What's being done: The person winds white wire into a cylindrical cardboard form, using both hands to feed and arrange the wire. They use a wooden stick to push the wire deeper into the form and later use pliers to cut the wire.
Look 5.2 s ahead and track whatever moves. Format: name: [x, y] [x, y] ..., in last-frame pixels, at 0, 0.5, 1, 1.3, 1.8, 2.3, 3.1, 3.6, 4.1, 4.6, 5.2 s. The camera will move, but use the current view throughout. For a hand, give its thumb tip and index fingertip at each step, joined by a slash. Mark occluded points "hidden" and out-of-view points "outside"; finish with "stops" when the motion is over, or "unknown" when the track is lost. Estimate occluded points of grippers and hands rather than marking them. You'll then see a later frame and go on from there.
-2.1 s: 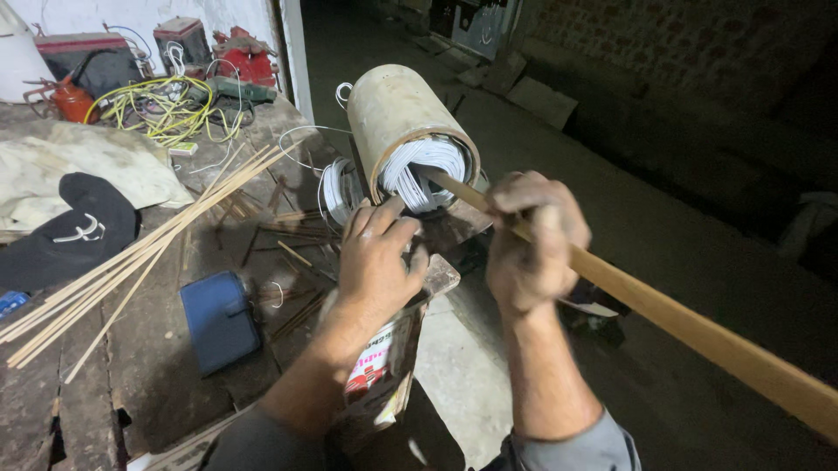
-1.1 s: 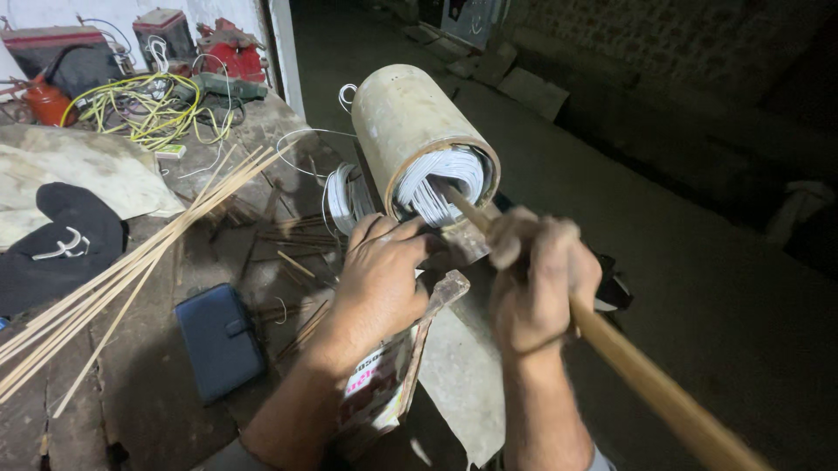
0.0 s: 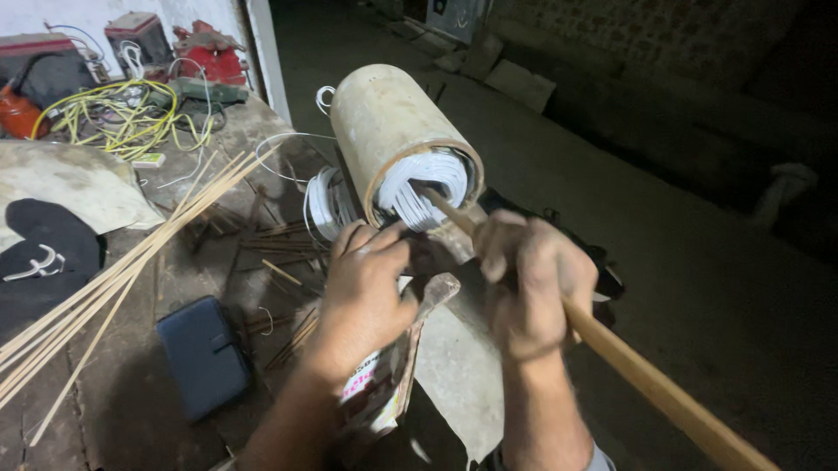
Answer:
long flat wooden stick: [583, 323] [578, 335] [548, 338] [570, 340] [532, 288] [552, 362] [570, 348] [610, 339] [607, 334] [594, 323] [589, 296]
left hand: [420, 285]/[409, 255] [420, 279]/[412, 256] [440, 288]/[418, 250] [429, 288]/[420, 257] [431, 291]/[410, 267] [444, 287]/[427, 268] [409, 292]/[402, 267] [438, 245]/[430, 230] [434, 246]/[435, 220] [426, 264]/[429, 258] [441, 263]/[443, 260]
right hand: [545, 243]/[496, 271] [533, 268]/[483, 264] [511, 261]/[481, 280] [591, 323]/[525, 330] [472, 196]/[450, 224] [584, 378]/[524, 364] [542, 297]/[496, 314] [578, 286]/[518, 284] [582, 291]/[525, 288] [577, 291]/[519, 284] [537, 212]/[498, 246]

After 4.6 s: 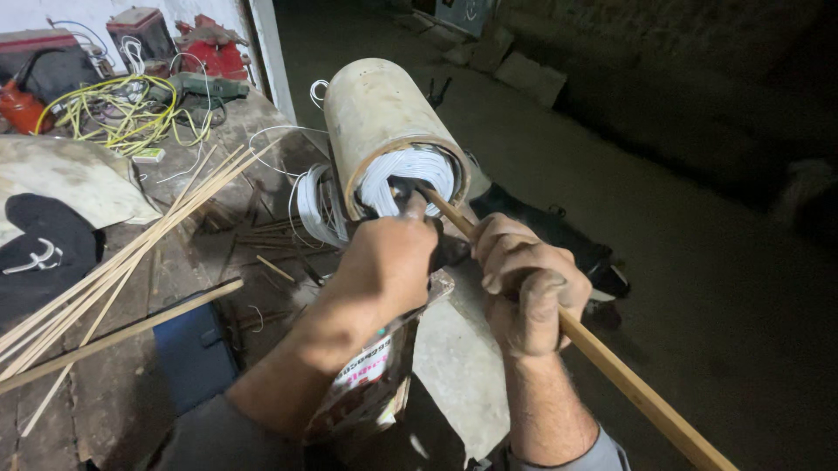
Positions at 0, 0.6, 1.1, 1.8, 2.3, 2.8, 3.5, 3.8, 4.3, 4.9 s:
long flat wooden stick: [571, 327] [568, 299] [590, 332] [549, 281] [535, 366] [538, 323] [593, 395] [577, 382] [525, 353] [590, 342]
left hand: [415, 261]/[418, 255] [430, 260]/[432, 257] [423, 264]/[424, 252] [434, 258]/[431, 253] [394, 309]/[400, 290] [409, 298]/[395, 268] [348, 246]/[349, 213] [395, 258]/[382, 233] [496, 299]/[500, 243] [486, 274]/[499, 203]
right hand: [551, 294]/[499, 284] [514, 210]/[479, 244] [589, 302]/[534, 317] [490, 194]/[466, 223] [500, 310]/[474, 317] [494, 243]/[464, 259] [607, 387]/[536, 360] [560, 361]/[506, 335] [549, 442]/[491, 370] [572, 329]/[511, 296]

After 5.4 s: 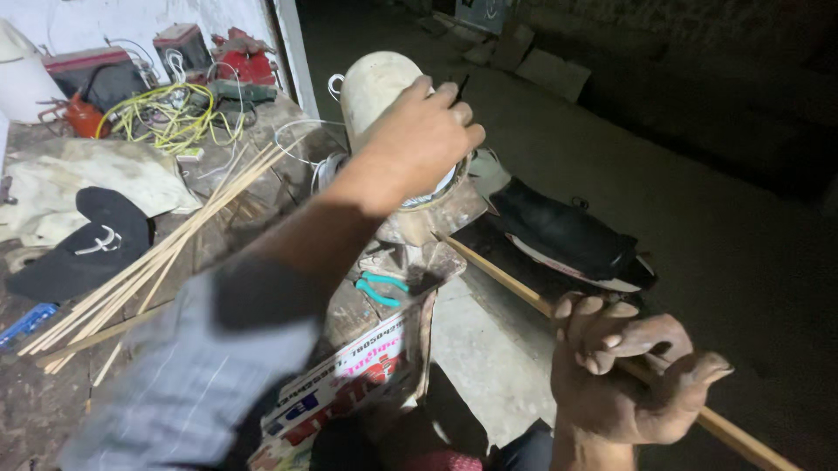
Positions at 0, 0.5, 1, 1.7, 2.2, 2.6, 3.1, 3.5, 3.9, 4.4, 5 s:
long flat wooden stick: [615, 356] [612, 351] [598, 326] [606, 265] [592, 269] [593, 261] [622, 277] [609, 261] [617, 282] [561, 300] [598, 303]
white wire winding: [435, 187] [420, 172] [412, 180] [412, 180] [412, 180] [412, 180] [408, 182] stops
left hand: [449, 144]/[466, 133] [410, 145]/[439, 116] [374, 188]/[352, 156] [396, 263]/[391, 243] [378, 255]/[379, 250] [389, 249]/[387, 223] [390, 253]/[395, 217] [388, 248]/[398, 207] [391, 250]/[399, 211] [392, 244]/[400, 205] [387, 246]/[390, 201]
right hand: [729, 366]/[610, 353] [754, 393]/[627, 369] [742, 388]/[696, 346] [624, 235]/[514, 243] [674, 279]/[543, 259] [577, 222]/[499, 223] [612, 221]/[534, 249] [589, 182]/[514, 214] [595, 219]/[529, 252] [502, 178]/[458, 203] [591, 254]/[524, 263]

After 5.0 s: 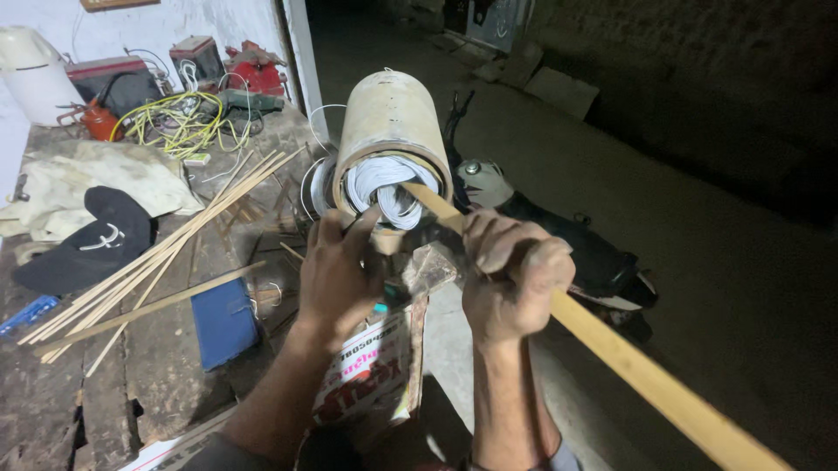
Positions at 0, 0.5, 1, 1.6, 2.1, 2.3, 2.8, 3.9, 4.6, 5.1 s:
long flat wooden stick: [560, 306] [529, 284] [557, 234] [552, 329] [560, 291] [556, 293] [574, 294] [589, 326] [540, 282] [577, 261]
left hand: [373, 250]/[377, 206] [389, 248]/[378, 208] [385, 242]/[382, 211] [380, 247]/[378, 213] [381, 248]/[379, 217] [379, 253]/[381, 217] [381, 252]/[377, 211] [390, 250]/[375, 206] [399, 247]/[395, 206] [401, 250]/[382, 206]
right hand: [552, 258]/[494, 267] [519, 223]/[476, 241] [536, 160]/[488, 205] [541, 260]/[484, 276] [528, 213]/[484, 256] [511, 218]/[484, 265] [557, 246]/[503, 261] [598, 279]/[521, 286] [472, 181]/[442, 197] [546, 202]/[506, 221]

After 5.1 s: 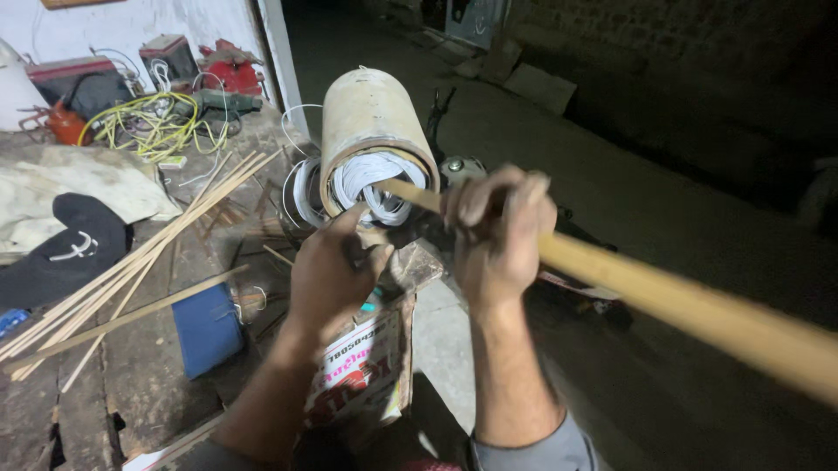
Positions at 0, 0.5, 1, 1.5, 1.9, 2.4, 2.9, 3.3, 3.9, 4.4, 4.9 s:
long flat wooden stick: [563, 253] [529, 273] [544, 231] [555, 300] [544, 264] [546, 230] [568, 253] [553, 285] [546, 245] [557, 285] [545, 285]
right hand: [531, 194]/[492, 215] [456, 173]/[429, 201] [460, 158]/[443, 202] [534, 229]/[482, 249] [485, 171]/[450, 200] [491, 142]/[458, 187] [508, 186]/[475, 229] [511, 204]/[474, 227] [463, 167]/[452, 210] [509, 216]/[481, 253] [491, 210]/[466, 232]

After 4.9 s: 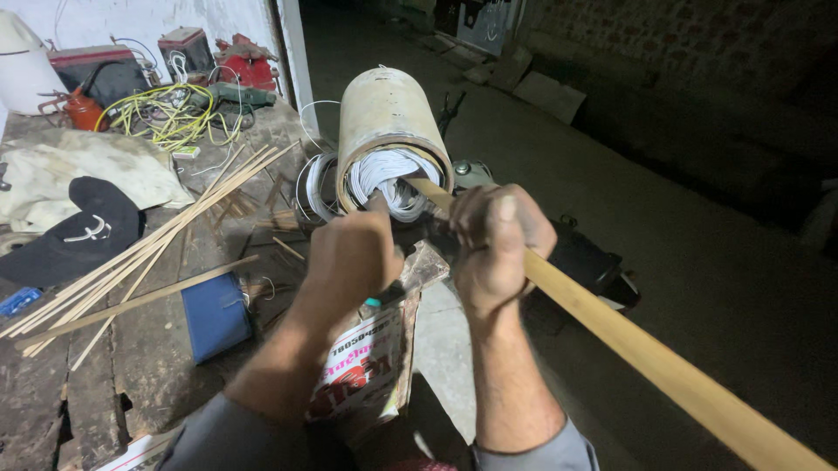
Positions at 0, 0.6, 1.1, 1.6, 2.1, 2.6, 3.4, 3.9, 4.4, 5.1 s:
long flat wooden stick: [557, 285] [553, 237] [573, 268] [548, 282] [538, 244] [550, 306] [524, 287] [554, 330] [539, 294] [576, 294]
left hand: [396, 245]/[378, 215] [406, 240]/[393, 186] [412, 234]/[404, 193] [399, 244]/[382, 203] [399, 249]/[382, 209] [385, 250]/[382, 192] [395, 247]/[382, 195] [392, 240]/[385, 194] [391, 251]/[370, 199] [419, 235]/[415, 208]
right hand: [507, 210]/[480, 230] [493, 156]/[463, 193] [524, 183]/[490, 225] [501, 200]/[468, 218] [450, 151]/[440, 194] [497, 227]/[478, 266] [469, 202]/[447, 228] [526, 271]/[491, 288] [485, 222]/[463, 237] [538, 227]/[498, 256]

